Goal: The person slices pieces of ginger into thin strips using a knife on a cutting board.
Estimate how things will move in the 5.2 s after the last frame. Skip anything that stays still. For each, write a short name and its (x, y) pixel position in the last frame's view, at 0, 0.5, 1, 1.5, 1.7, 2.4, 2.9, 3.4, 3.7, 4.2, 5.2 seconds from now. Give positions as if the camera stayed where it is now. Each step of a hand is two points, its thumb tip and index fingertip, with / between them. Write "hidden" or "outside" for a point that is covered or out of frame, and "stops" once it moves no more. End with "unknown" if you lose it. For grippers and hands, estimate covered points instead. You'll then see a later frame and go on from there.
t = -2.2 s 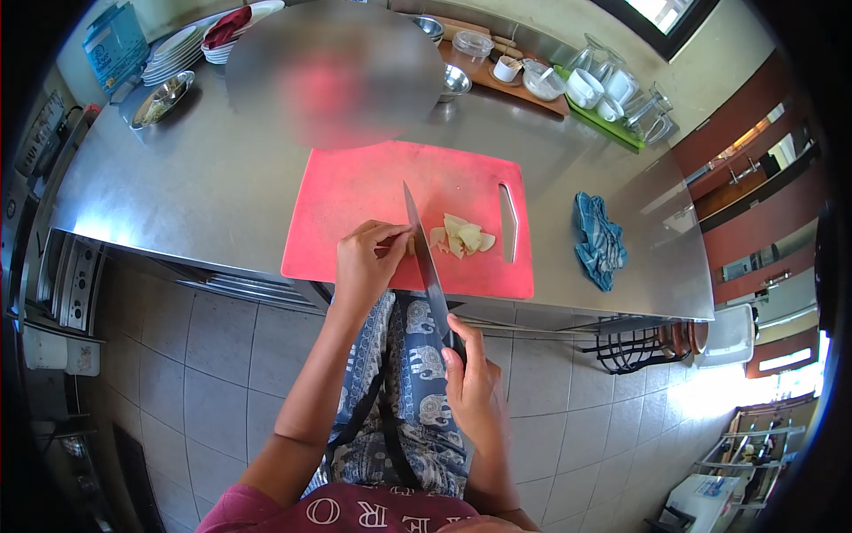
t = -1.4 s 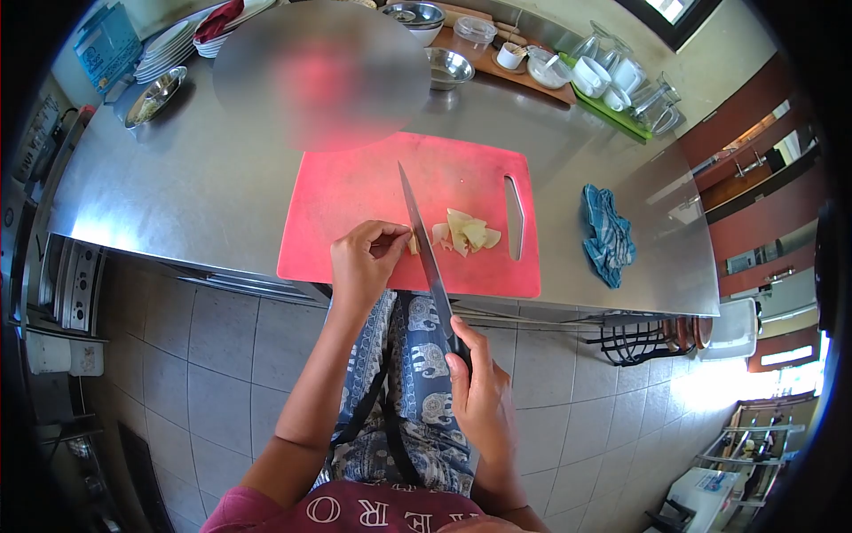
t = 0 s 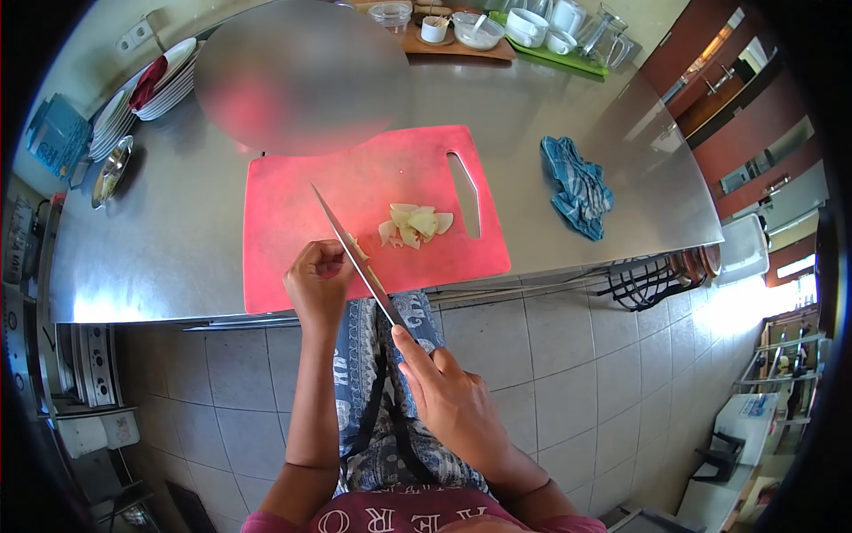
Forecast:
long kitchen knife with black handle: (366, 270) (370, 264) (345, 236) (342, 232) (352, 245) (357, 259) (357, 257) (354, 255) (350, 248) (338, 230) (354, 251)
right hand: (404, 376)/(398, 328) (409, 352)/(407, 306) (381, 312)/(380, 271) (378, 304)/(380, 271) (387, 320)/(387, 289) (397, 339)/(396, 299) (402, 341)/(399, 305) (399, 337)/(396, 300) (400, 323)/(398, 289) (383, 291)/(380, 259) (388, 330)/(392, 294)

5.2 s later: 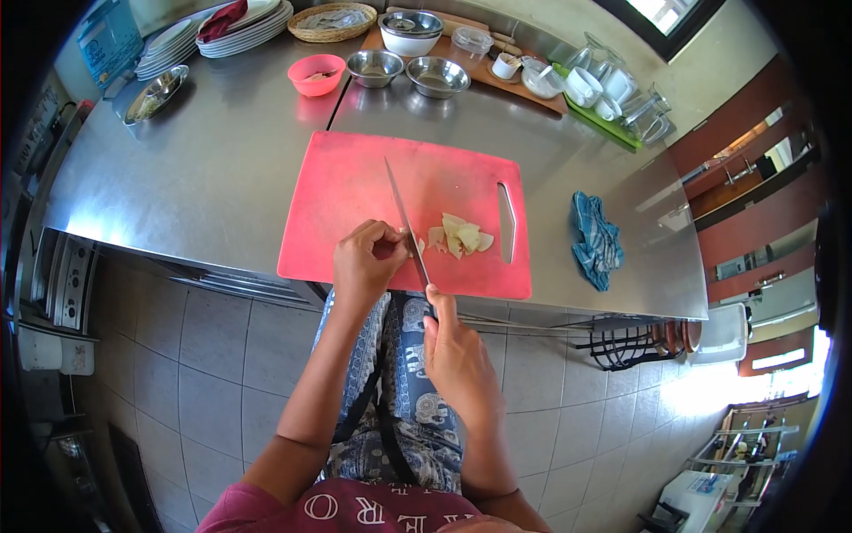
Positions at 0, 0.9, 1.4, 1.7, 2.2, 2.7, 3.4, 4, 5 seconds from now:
long kitchen knife with black handle: (413, 244) (417, 251) (416, 249) (416, 250) (415, 244) (412, 229) (406, 228) (411, 241) (415, 265)
right hand: (427, 322)/(436, 291) (439, 334)/(443, 302) (441, 336)/(445, 304) (439, 336)/(444, 303) (443, 325)/(448, 294) (441, 302)/(445, 277) (426, 306)/(433, 278) (429, 318)/(436, 289) (435, 350)/(443, 321)

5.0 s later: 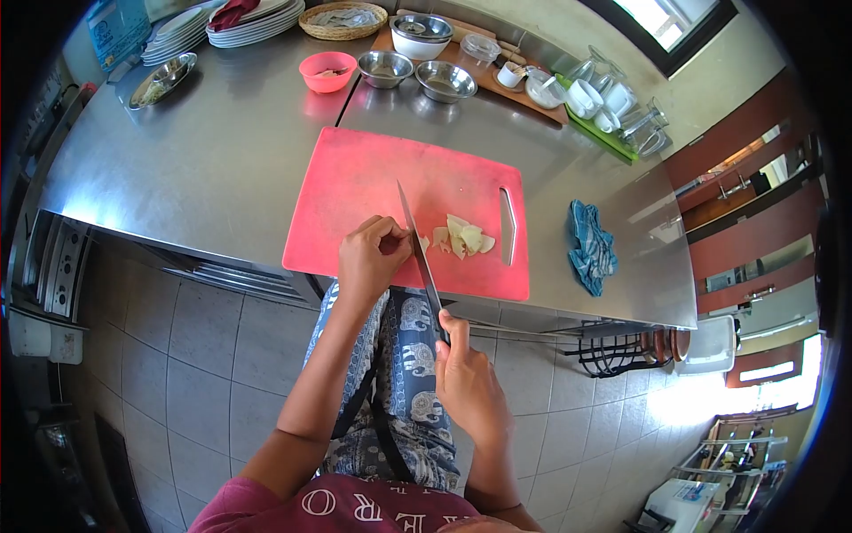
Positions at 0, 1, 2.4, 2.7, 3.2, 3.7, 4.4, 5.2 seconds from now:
long kitchen knife with black handle: (422, 263) (420, 240) (438, 271) (441, 254) (449, 255) (443, 267) (462, 279) (417, 267)
small piece of ginger: (413, 243) (413, 246) (411, 242) (409, 244) (408, 235) (379, 240) (387, 237) (396, 234)
left hand: (405, 240)/(397, 237) (405, 245)/(398, 240) (402, 241)/(395, 240) (404, 243)/(395, 241) (410, 238)/(401, 231) (368, 233)/(362, 224) (394, 240)/(391, 224) (392, 243)/(386, 229)
right hand: (439, 346)/(447, 318) (437, 310)/(445, 283) (461, 346)/(465, 322) (463, 338)/(469, 312) (468, 340)/(471, 312) (464, 350)/(468, 321) (476, 366)/(483, 336) (440, 350)/(444, 321)

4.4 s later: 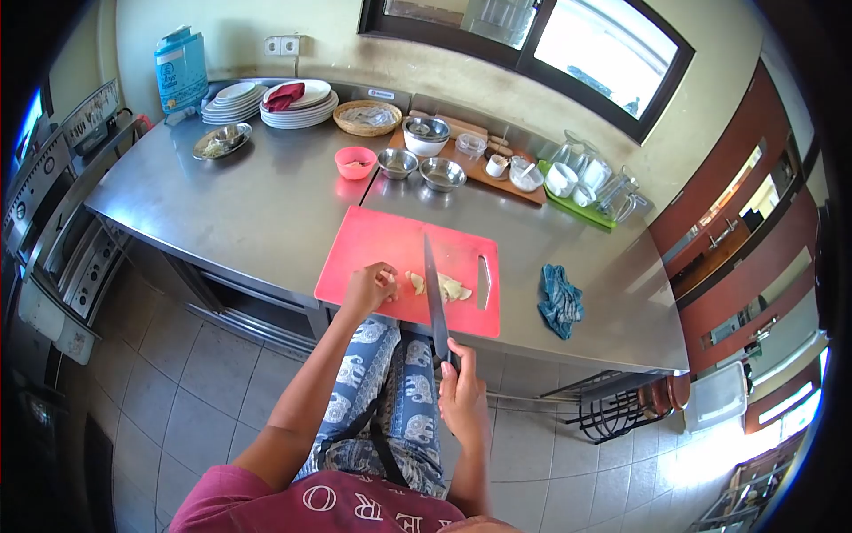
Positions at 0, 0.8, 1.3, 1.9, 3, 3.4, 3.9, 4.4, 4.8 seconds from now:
long kitchen knife with black handle: (435, 300) (409, 301) (414, 297) (405, 299) (408, 303) (400, 300) (398, 296) (398, 284) (396, 289)
left hand: (396, 286)/(395, 275) (394, 287)/(391, 277) (392, 288)/(387, 280) (388, 294)/(385, 289) (390, 301)/(385, 291) (387, 304)/(390, 295) stops
right hand: (445, 362)/(451, 342) (422, 358)/(427, 339) (426, 354)/(431, 336) (415, 358)/(421, 339) (422, 362)/(427, 338) (411, 364)/(419, 325) (408, 366)/(413, 331) (405, 347)/(413, 317) (406, 365)/(411, 324)

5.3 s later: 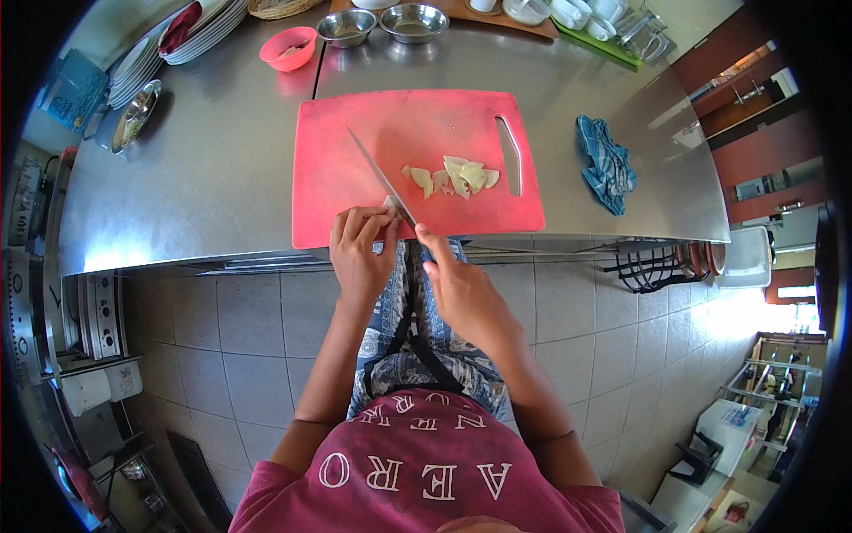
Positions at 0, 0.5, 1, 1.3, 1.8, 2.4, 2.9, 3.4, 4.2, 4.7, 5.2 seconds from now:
long kitchen knife with black handle: (390, 191) (399, 208) (397, 210) (391, 200) (389, 200) (382, 194) (381, 192) (378, 187) (375, 194) (376, 174) (370, 189)
right hand: (422, 268)/(425, 224) (437, 287)/(434, 245) (444, 292)/(437, 253) (434, 277)/(428, 242) (435, 273)/(428, 233) (420, 263)/(415, 228) (424, 258)/(420, 220) (419, 256)/(415, 221) (417, 259)/(413, 221) (415, 227)/(410, 202) (412, 256)/(406, 218)

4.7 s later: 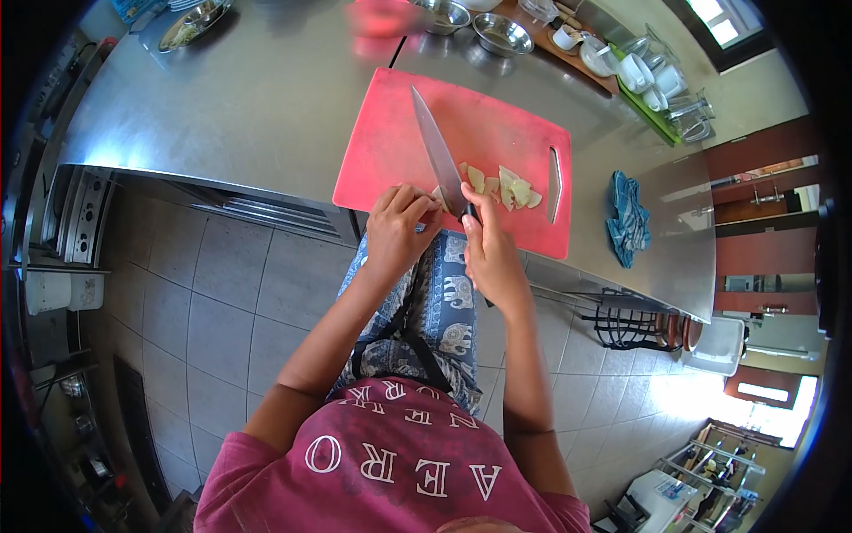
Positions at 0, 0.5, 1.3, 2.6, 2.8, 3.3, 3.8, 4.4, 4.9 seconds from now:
long kitchen knife with black handle: (443, 160) (438, 171) (431, 145) (437, 182) (428, 173) (435, 176) (428, 165) (430, 167) (424, 158)
right hand: (465, 221)/(464, 196) (459, 247)/(463, 209) (451, 201)/(455, 174) (467, 256)/(468, 218) (455, 250)/(456, 210) (467, 251)/(466, 214) (446, 241)/(453, 202) (460, 241)/(461, 208) (442, 226)/(447, 187)

